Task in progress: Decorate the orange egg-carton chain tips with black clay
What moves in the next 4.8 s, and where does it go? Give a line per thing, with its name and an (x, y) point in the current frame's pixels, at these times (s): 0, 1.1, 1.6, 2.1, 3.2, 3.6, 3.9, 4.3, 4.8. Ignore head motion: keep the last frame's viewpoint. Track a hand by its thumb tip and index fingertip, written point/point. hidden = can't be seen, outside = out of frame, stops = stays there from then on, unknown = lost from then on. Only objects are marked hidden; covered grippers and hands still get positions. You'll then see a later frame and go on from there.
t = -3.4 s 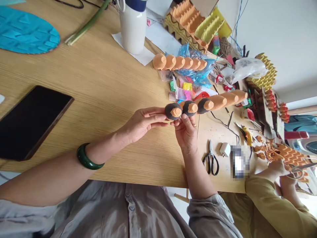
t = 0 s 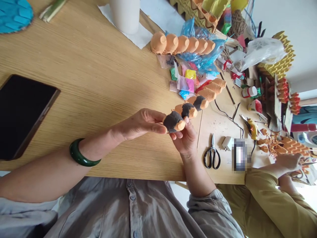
orange egg-carton strip with black clay rings: (199, 104) (166, 84) (162, 87) (160, 84) (148, 86) (150, 87) (148, 85) stops
red plastic cup: (204, 85) (204, 85) (204, 85) (208, 86) (208, 89) stops
right hand: (183, 114)/(176, 117) (155, 106)/(158, 108) (183, 101)/(183, 92) (207, 94)/(205, 90) (150, 128)/(151, 125) (154, 127)/(153, 130) (157, 126)/(151, 129) (158, 125)/(153, 133) (152, 130)/(149, 126)

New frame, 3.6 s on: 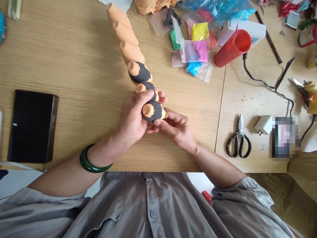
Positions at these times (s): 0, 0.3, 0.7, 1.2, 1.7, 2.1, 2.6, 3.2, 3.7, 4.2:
orange egg-carton strip with black clay rings: (138, 69) (134, 66) (136, 69) (134, 68) (136, 64) (135, 62) (137, 68) (138, 68) (133, 60) (129, 60)
left hand: (158, 86)/(155, 92) (154, 84)/(153, 89) (155, 87)/(154, 91) (150, 84)/(153, 89) (157, 82)/(162, 90) (159, 84)/(163, 87) (159, 85)/(164, 91) (157, 85)/(164, 90) (152, 81)/(160, 85) (149, 79)/(156, 82)
right hand: (152, 122)/(155, 124) (155, 121)/(152, 123) (155, 120)/(155, 128) (151, 126)/(150, 120) (161, 112)/(159, 116) (155, 121)/(156, 109) (158, 115)/(155, 117) (167, 110)/(153, 118) (167, 113)/(158, 114) (168, 109)/(161, 110)

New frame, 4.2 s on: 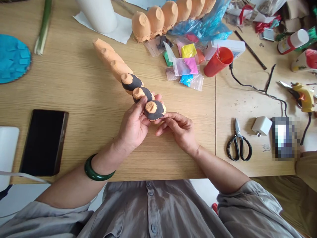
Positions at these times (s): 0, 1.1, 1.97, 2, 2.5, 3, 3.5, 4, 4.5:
orange egg-carton strip with black clay rings: (130, 79) (131, 80) (134, 82) (134, 81) (136, 81) (138, 84) (138, 78) (196, 86) (221, 83)
left hand: (147, 92)/(153, 94) (147, 93)/(155, 95) (151, 96)/(157, 97) (151, 96)/(157, 97) (155, 98)/(159, 99) (156, 98)/(159, 100) (159, 101)/(162, 103) (178, 123)/(179, 126) (179, 129)/(177, 127)
right hand: (164, 117)/(159, 118) (163, 118)/(160, 117) (168, 115)/(164, 122) (169, 114)/(163, 122) (168, 113)/(164, 124) (161, 122)/(163, 124) (177, 103)/(171, 104) (182, 102)/(181, 99) (204, 92)/(195, 90)

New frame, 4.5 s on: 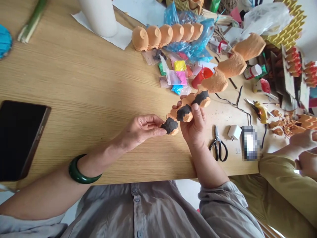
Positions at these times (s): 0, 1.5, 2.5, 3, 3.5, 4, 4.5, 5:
orange egg-carton strip with black clay rings: (205, 94) (202, 96) (196, 97) (196, 98) (196, 98) (196, 94) (152, 113) (147, 110)
left hand: (171, 129)/(168, 128) (163, 115)/(168, 127) (162, 131)/(167, 125) (166, 133)/(168, 124) (167, 133)/(167, 125) (170, 140)/(167, 129) (154, 105)/(145, 88) (149, 106)/(142, 89)
right hand: (192, 99)/(184, 97) (193, 102)/(184, 98) (195, 102)/(187, 97) (195, 101)/(188, 98) (194, 102)/(188, 99) (193, 101)/(190, 100) (151, 120)/(151, 116) (155, 117)/(153, 115)

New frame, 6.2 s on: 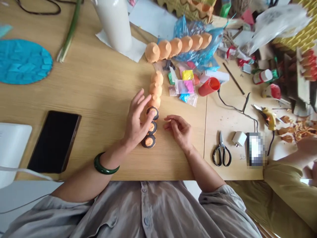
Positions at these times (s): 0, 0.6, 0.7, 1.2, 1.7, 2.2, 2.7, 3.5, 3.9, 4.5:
small clear bag of black clay: (164, 65) (164, 65) (164, 65) (164, 65) (164, 65) (164, 67) (176, 57) (163, 113) (164, 118) (157, 112)
left hand: (155, 111)/(154, 97) (154, 111)/(161, 108) (148, 105)/(154, 100) (151, 109)/(151, 99) (156, 112)/(159, 109) (150, 110)/(154, 106) (145, 106)/(148, 100) (160, 115)/(160, 111) (160, 117)/(167, 113) (166, 122)/(162, 122)
right hand: (171, 117)/(167, 118) (171, 85)/(165, 82) (170, 87)/(163, 85) (161, 111)/(159, 111) (174, 82)/(167, 78) (169, 71)/(166, 72) (181, 65)/(178, 66) (168, 115)/(168, 115) (168, 118)/(168, 122) (165, 123)/(158, 116)

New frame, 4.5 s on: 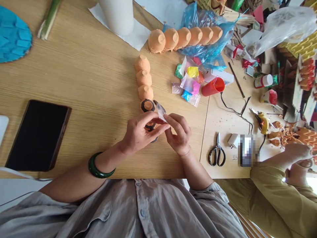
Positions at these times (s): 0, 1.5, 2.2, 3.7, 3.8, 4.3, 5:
small clear bag of black clay: (160, 112) (163, 116) (168, 120) (167, 115) (166, 114) (167, 117) (166, 113)
left hand: (168, 123)/(164, 123) (158, 124)/(157, 134) (162, 120)/(171, 107) (160, 117)/(163, 104) (159, 116)/(162, 103) (159, 116)/(168, 112) (156, 112)/(162, 108)
right hand: (166, 124)/(160, 117) (170, 121)/(162, 114) (172, 118)/(173, 114) (165, 123)/(162, 116) (163, 123)/(161, 114) (164, 124)/(162, 120) (169, 120)/(168, 117)

